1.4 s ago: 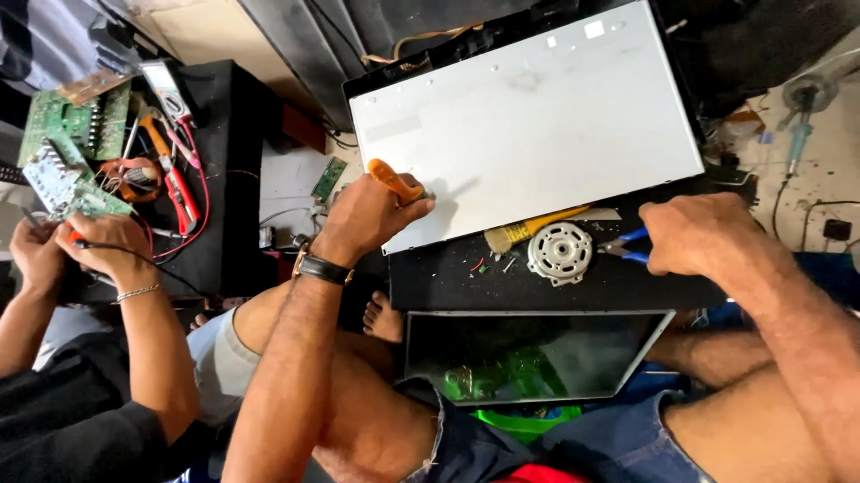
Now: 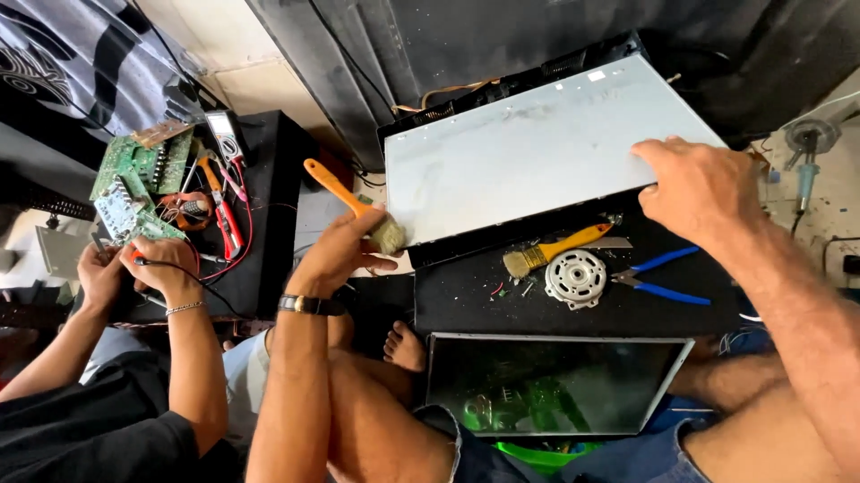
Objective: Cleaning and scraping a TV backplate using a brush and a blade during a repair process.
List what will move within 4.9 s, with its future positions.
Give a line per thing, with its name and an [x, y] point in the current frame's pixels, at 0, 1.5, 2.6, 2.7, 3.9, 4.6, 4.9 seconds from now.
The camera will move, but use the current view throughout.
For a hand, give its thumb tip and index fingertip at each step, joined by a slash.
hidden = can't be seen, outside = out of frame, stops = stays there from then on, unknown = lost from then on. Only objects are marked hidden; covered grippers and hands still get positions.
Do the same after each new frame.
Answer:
white rectangular TV backplate: [544, 154] [537, 113] [531, 95] [538, 95] [543, 103] [535, 149] [535, 149]
orange-handled paintbrush with pale bristles: [357, 207] [424, 172] [415, 164] [415, 164] [421, 170] [463, 233] [465, 228]
flat worn metal scraper blade: hidden [579, 156] [567, 165] [566, 167] hidden [594, 255] [641, 150]
left hand: [384, 204]/[395, 219] [439, 166]/[470, 137] [427, 152]/[465, 135] [427, 152]/[466, 135] [436, 163]/[471, 155] [481, 218]/[505, 226] [486, 219]/[504, 230]
right hand: [645, 183]/[637, 140] [654, 107]/[698, 78] [575, 178]/[570, 164] [578, 179]/[569, 164] [575, 171]/[573, 179] [578, 231]/[568, 227] [661, 141]/[662, 126]

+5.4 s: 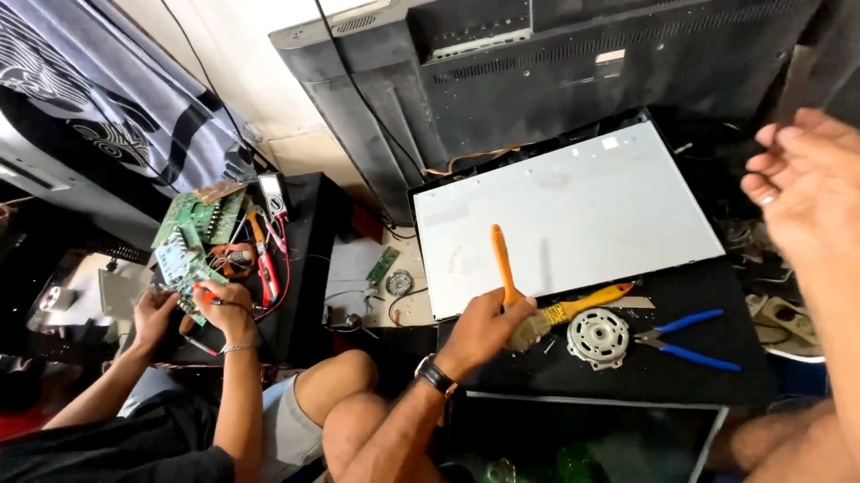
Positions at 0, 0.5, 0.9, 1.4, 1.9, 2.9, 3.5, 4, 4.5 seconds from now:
orange-handled paintbrush with pale bristles: [511, 288] [534, 300] [551, 310] [552, 304] [557, 304] stops
flat worn metal scraper blade: [793, 97] [712, 126] [666, 164] [654, 157] [647, 159] [639, 160] [632, 170] [619, 172] [603, 177]
left hand: [531, 301]/[515, 323] [515, 295]/[515, 292] [534, 304]/[528, 297] [544, 302]/[533, 291] stops
right hand: [770, 143]/[787, 127] [708, 143]/[699, 138] [680, 175]/[674, 167] [671, 169]/[656, 156] [660, 175]/[652, 161] [655, 175]/[646, 162] [646, 182]/[638, 168] [634, 185]/[625, 172] [615, 192]/[611, 182]

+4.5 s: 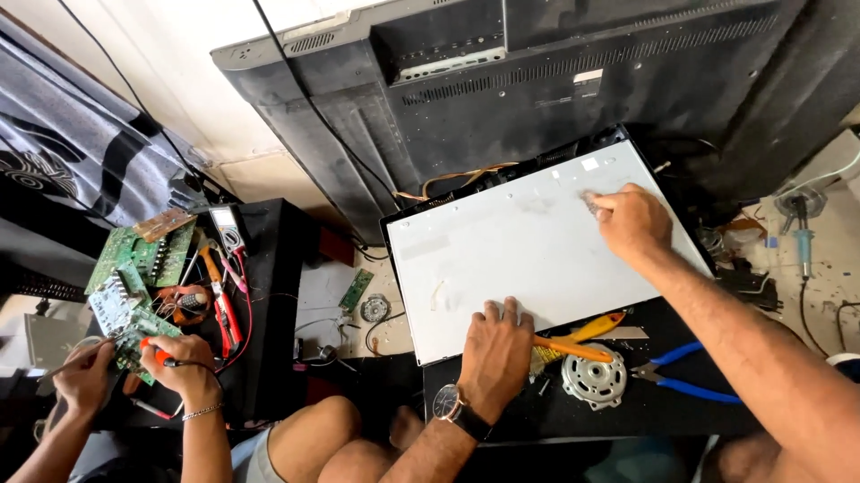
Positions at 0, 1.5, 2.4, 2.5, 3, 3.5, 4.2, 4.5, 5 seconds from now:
orange-handled paintbrush with pale bristles: [554, 345] [552, 351] [505, 296] [514, 299] [560, 310] [543, 243] [543, 252] [646, 195] [673, 176]
flat worn metal scraper blade: [593, 203] [549, 219] [546, 290] [542, 301] [493, 282] [444, 262] [471, 276] [462, 284] [471, 286]
left hand: [526, 332]/[522, 320] [526, 339]/[521, 318] [523, 302]/[535, 291] [532, 305]/[545, 293] [565, 336]/[562, 338] [472, 285]/[453, 262] [493, 303]/[480, 287] [485, 311]/[472, 295] [494, 316]/[477, 301]
right hand: [602, 213]/[597, 202] [562, 225]/[550, 213] [551, 293]/[546, 262] [548, 301]/[548, 275] [548, 305]/[543, 290] [558, 247]/[551, 236] [562, 260]/[547, 247] [639, 216]/[626, 196] [662, 196]/[651, 173]

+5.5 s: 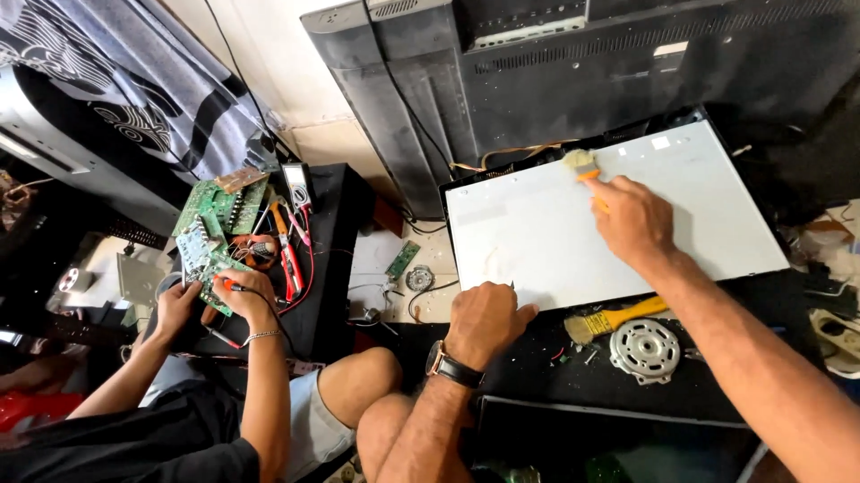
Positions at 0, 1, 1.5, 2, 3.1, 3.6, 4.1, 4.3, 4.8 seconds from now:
orange-handled paintbrush with pale bristles: [593, 185] [550, 345] [560, 357] [724, 266] [692, 214] [582, 291] [587, 314] [601, 309] [601, 309]
flat worn metal scraper blade: [512, 287] [479, 282] [461, 279] [476, 283] [485, 275] [483, 254] [551, 264] [562, 262] [562, 254]
left hand: [532, 312]/[508, 316] [437, 309]/[425, 322] [473, 297]/[467, 306] [490, 301]/[481, 310] [501, 293]/[490, 302] [495, 265]/[489, 271] [550, 267]/[557, 261] [577, 288]/[576, 263] [571, 278]/[576, 251]
right hand: [587, 210]/[579, 191] [551, 342]/[531, 341] [566, 349]/[547, 345] [708, 268]/[724, 275] [671, 261]/[673, 221] [602, 333]/[599, 315] [592, 309]/[581, 290] [582, 256]/[560, 249] [563, 277]/[545, 243]

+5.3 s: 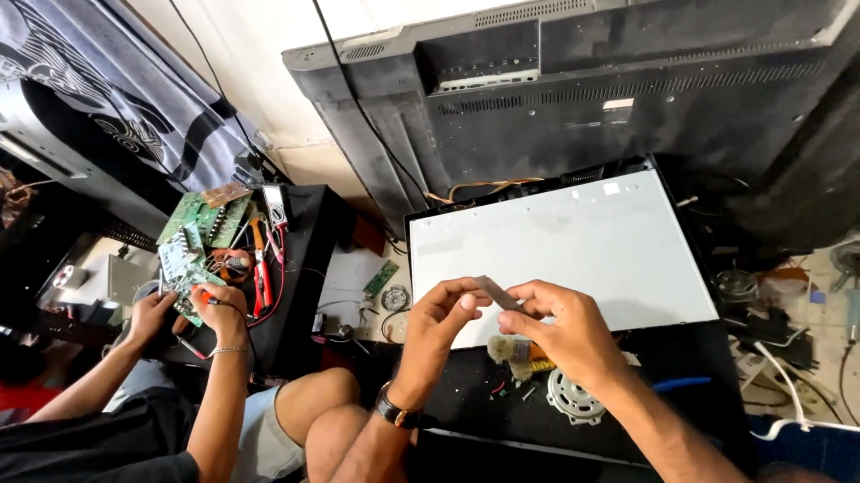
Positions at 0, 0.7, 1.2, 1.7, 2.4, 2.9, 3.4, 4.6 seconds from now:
flat worn metal scraper blade: [501, 298] [610, 223] [614, 220] [626, 214] [666, 216] [653, 213] [666, 210] [638, 212]
left hand: [474, 295]/[481, 284] [565, 383]/[538, 397] unknown
right hand: [497, 319]/[494, 301] [604, 238]/[598, 249] [615, 226]/[613, 239] [632, 225]/[637, 223] [674, 219]/[669, 203] [667, 217]/[653, 206] [669, 221]/[658, 208] [649, 220]/[639, 208]

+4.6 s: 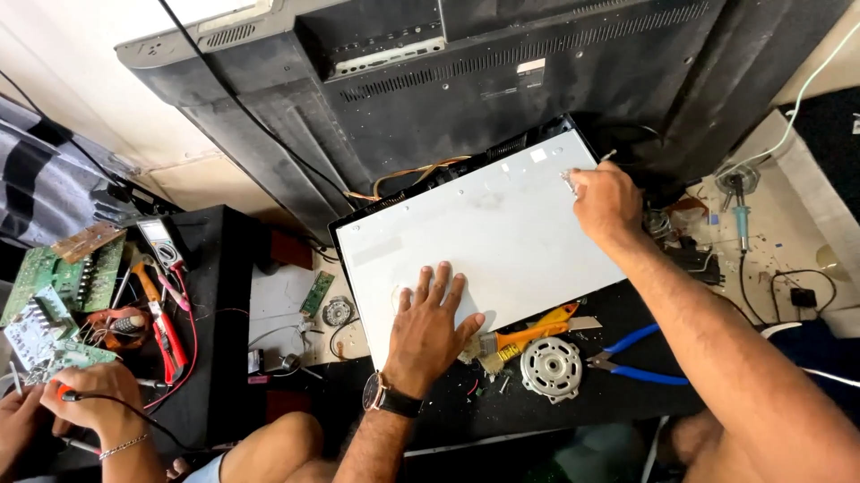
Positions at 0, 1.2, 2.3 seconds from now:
flat worn metal scraper blade: [571, 181] [584, 173] [585, 147]
left hand: [485, 313]/[461, 278] [488, 312]/[459, 278] [391, 305]/[341, 267]
right hand: [582, 188]/[571, 177] [589, 184]/[575, 175] [587, 143]/[587, 126]

